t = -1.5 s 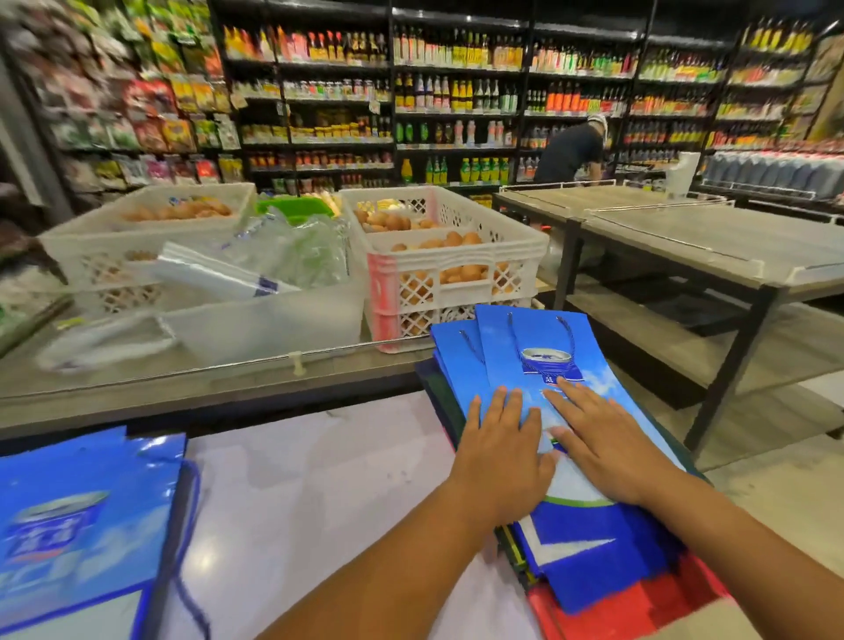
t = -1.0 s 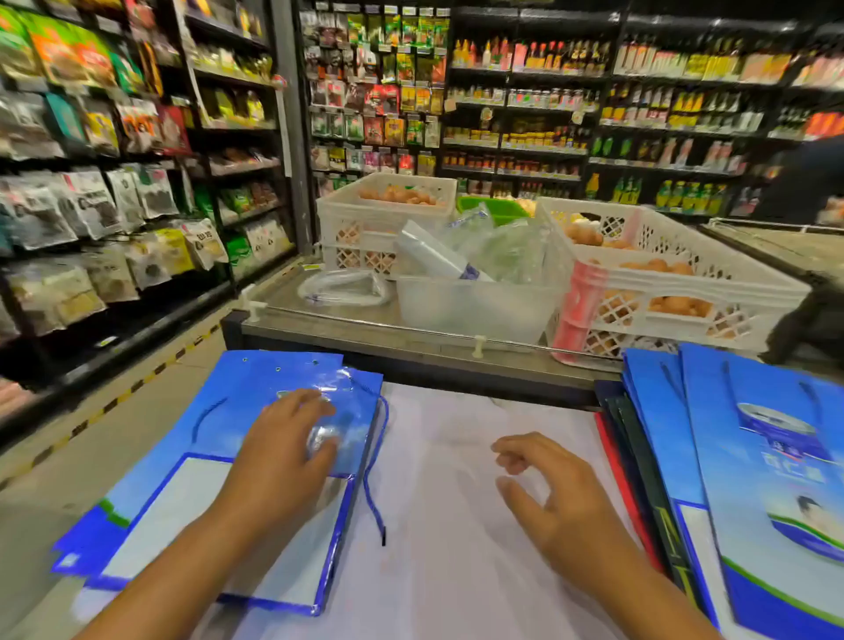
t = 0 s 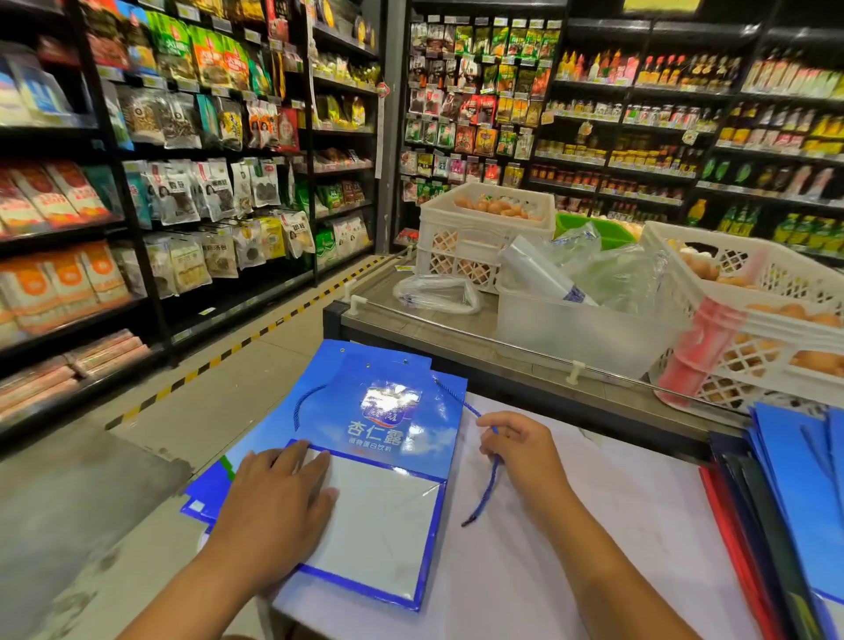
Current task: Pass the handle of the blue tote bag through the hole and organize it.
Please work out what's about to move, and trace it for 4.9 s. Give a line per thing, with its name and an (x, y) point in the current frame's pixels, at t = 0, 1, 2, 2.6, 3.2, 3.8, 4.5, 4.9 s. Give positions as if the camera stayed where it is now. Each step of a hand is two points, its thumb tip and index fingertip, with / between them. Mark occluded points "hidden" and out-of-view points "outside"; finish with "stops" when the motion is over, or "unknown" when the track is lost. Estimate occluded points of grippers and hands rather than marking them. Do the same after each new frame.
blue paper tote bag with rope handles: (378, 472) (522, 522) (557, 518) (560, 516) (555, 517) stops
left hand: (332, 485)/(326, 467) (403, 467)/(399, 451) (430, 506)/(430, 496) (429, 506)/(437, 489) (412, 520)/(429, 514) (416, 525)/(435, 522) (417, 515)/(426, 515) (424, 507)/(439, 487)
right hand: (489, 441)/(478, 426) (495, 527)/(499, 531) (472, 497)/(475, 494) (468, 501)/(470, 497) (451, 517)/(448, 513) (446, 517)/(445, 512) (453, 509)/(454, 508) (437, 552)/(440, 504)

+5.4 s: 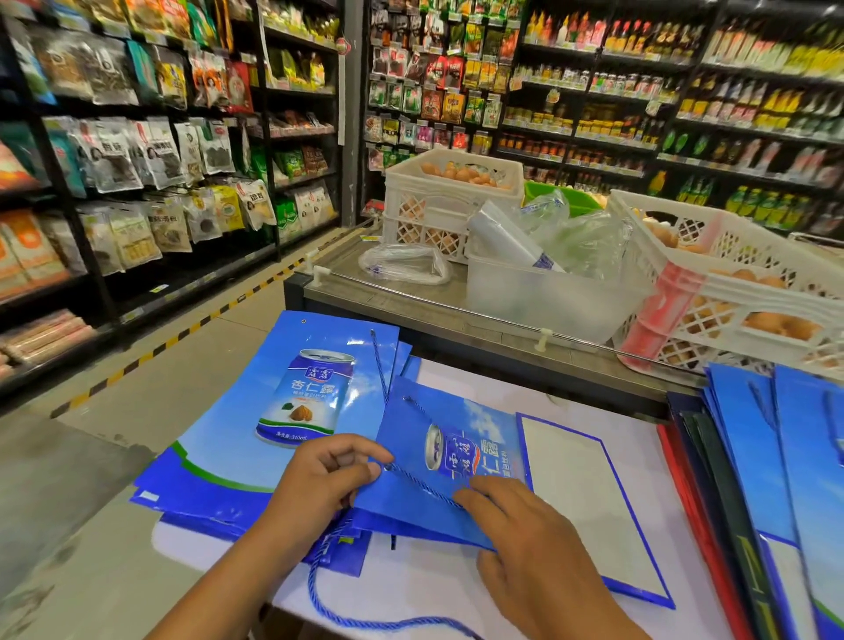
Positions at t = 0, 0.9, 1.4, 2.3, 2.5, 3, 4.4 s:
blue paper tote bag with rope handles: (512, 486) (557, 443) (526, 481) (535, 493) (539, 495) (532, 495) (539, 499)
left hand: (377, 464)/(389, 460) (375, 453)/(374, 482) (395, 471)/(382, 490) (393, 453)/(402, 430) (403, 439)/(412, 420) (385, 433)/(413, 443) (397, 464)/(415, 458)
right hand: (469, 568)/(451, 505) (565, 335)/(540, 309) (445, 444)/(404, 395) (466, 440)/(451, 436) (454, 450)/(449, 444) (453, 440)/(449, 447) (427, 472)/(422, 472)

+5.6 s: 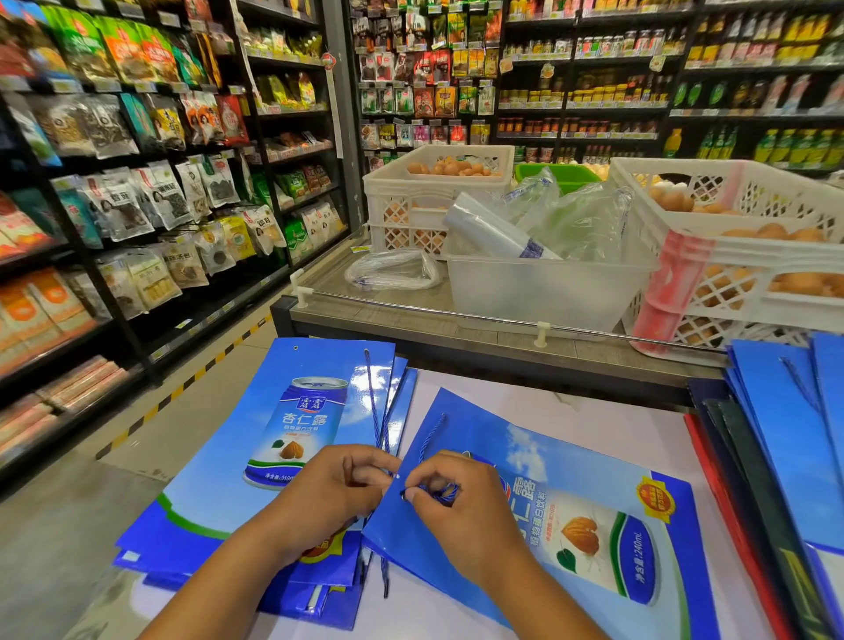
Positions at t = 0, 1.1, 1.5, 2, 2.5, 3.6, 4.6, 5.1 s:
blue paper tote bag with rope handles: (543, 523) (543, 524) (544, 525) (546, 527) (532, 514) (554, 482) outside outside
left hand: (389, 489)/(408, 473) (383, 514)/(399, 509) (385, 505)/(397, 504) (397, 504)/(406, 486) (386, 427)/(421, 426) (432, 448)/(440, 433) outside/(809, 457) outside
right hand: (408, 490)/(404, 488) (413, 516)/(410, 512) (412, 502)/(416, 504) (441, 469)/(437, 460) (553, 419)/(573, 371) (698, 466)/(685, 458) outside outside

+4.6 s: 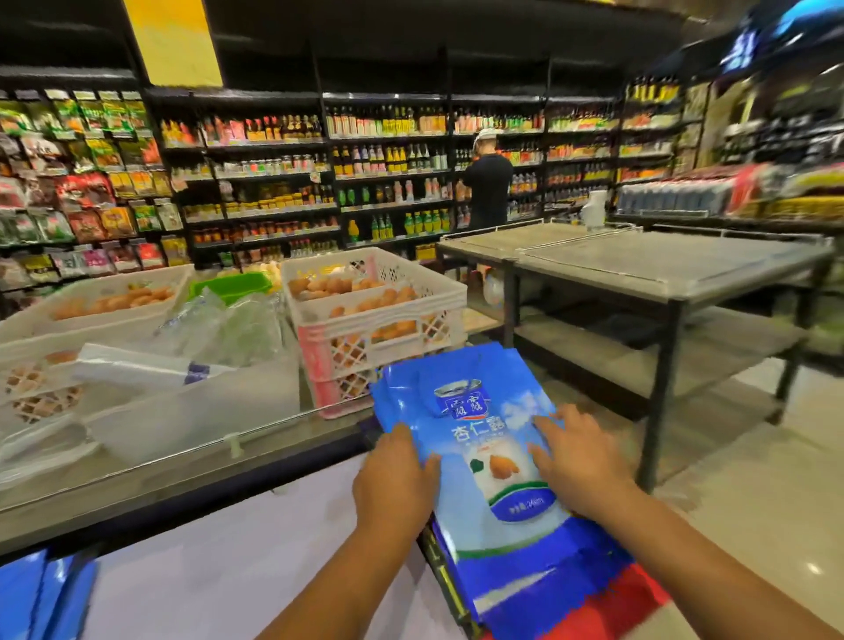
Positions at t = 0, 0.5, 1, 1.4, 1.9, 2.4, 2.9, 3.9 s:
blue paper tote bag with rope handles: (493, 462) (471, 441) (126, 554) stops
blue paper tote bag with rope handles: (16, 596) (16, 596) (16, 596) (16, 596) (16, 596) (16, 596) outside outside
left hand: (433, 450)/(413, 447) (491, 474)/(467, 435) (469, 484)/(461, 444) (238, 564)/(238, 514) outside outside outside outside
right hand: (532, 443)/(537, 421) (495, 468)/(495, 424) (491, 466)/(496, 424) (393, 501)/(377, 453) outside outside outside outside

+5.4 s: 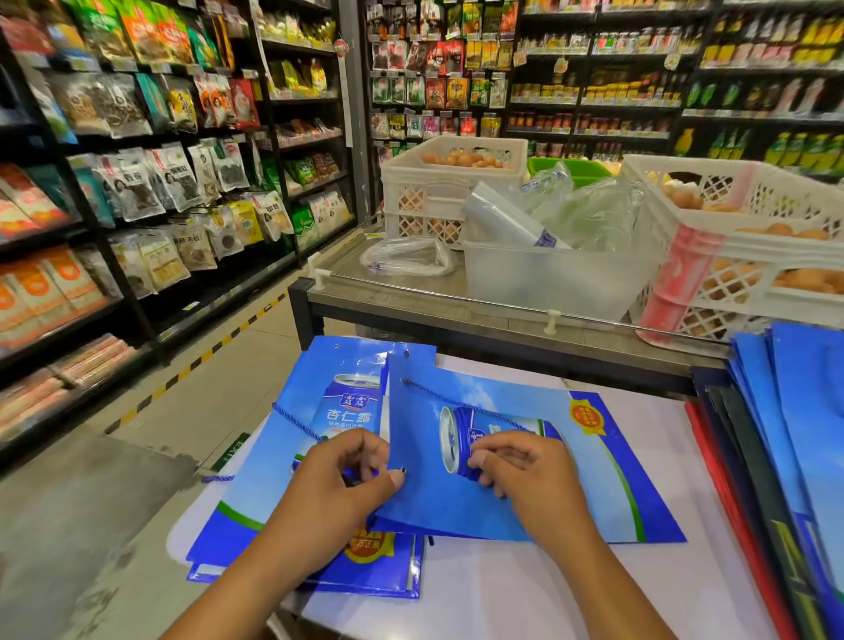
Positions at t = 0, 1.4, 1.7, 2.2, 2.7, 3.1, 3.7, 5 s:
blue paper tote bag with rope handles: (521, 455) (539, 466) (539, 468) (538, 472) (537, 472) (537, 472) (545, 473) (502, 471)
left hand: (400, 474)/(386, 473) (390, 494)/(417, 477) (403, 496)/(418, 479) (410, 505)/(415, 495) (407, 505)/(415, 497) (401, 513)/(412, 498) (406, 512)/(416, 510) (400, 500)/(404, 485)
right hand: (478, 454)/(473, 451) (436, 485)/(440, 477) (438, 489)/(442, 480) (439, 494)/(447, 482) (437, 494)/(444, 486) (428, 505)/(429, 508) (434, 506)/(435, 497) (479, 606)/(443, 513)

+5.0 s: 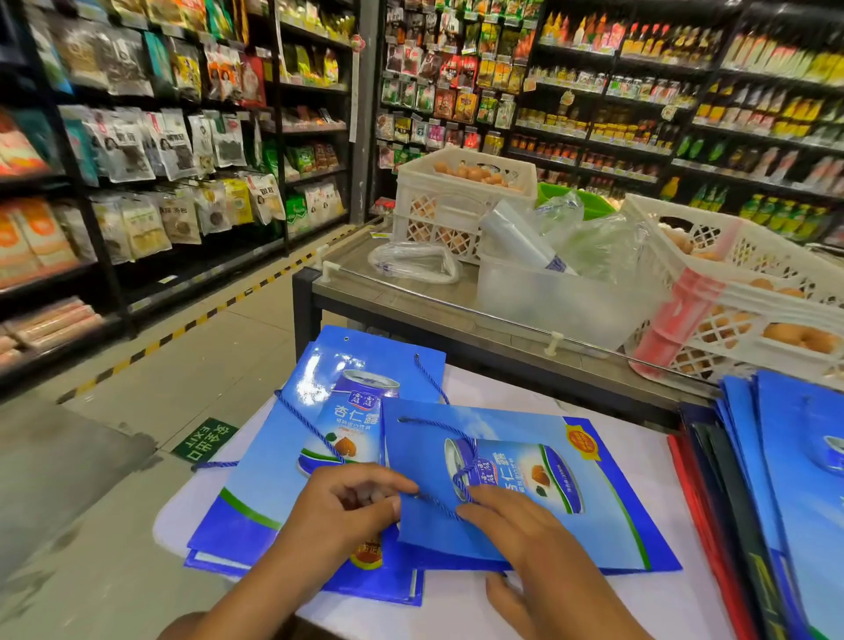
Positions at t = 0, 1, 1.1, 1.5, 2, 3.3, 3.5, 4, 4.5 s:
blue paper tote bag with rope handles: (521, 484) (545, 411) (538, 425) (506, 462) (520, 468) (527, 476) stops
left hand: (408, 503)/(415, 489) (403, 487)/(384, 518) (395, 478)/(382, 511) (401, 485)/(380, 511) (375, 477)/(381, 472) (387, 490)/(393, 450) (376, 488)/(393, 456) (395, 487)/(404, 480) (407, 493)/(401, 494)
right hand: (474, 615)/(446, 520) (535, 319)/(513, 296) (509, 320)/(490, 312) (440, 446)/(390, 416) (457, 432)/(453, 434) (429, 465)/(429, 464) (425, 473)/(424, 475) (419, 488)/(417, 488) (412, 499)/(419, 491)

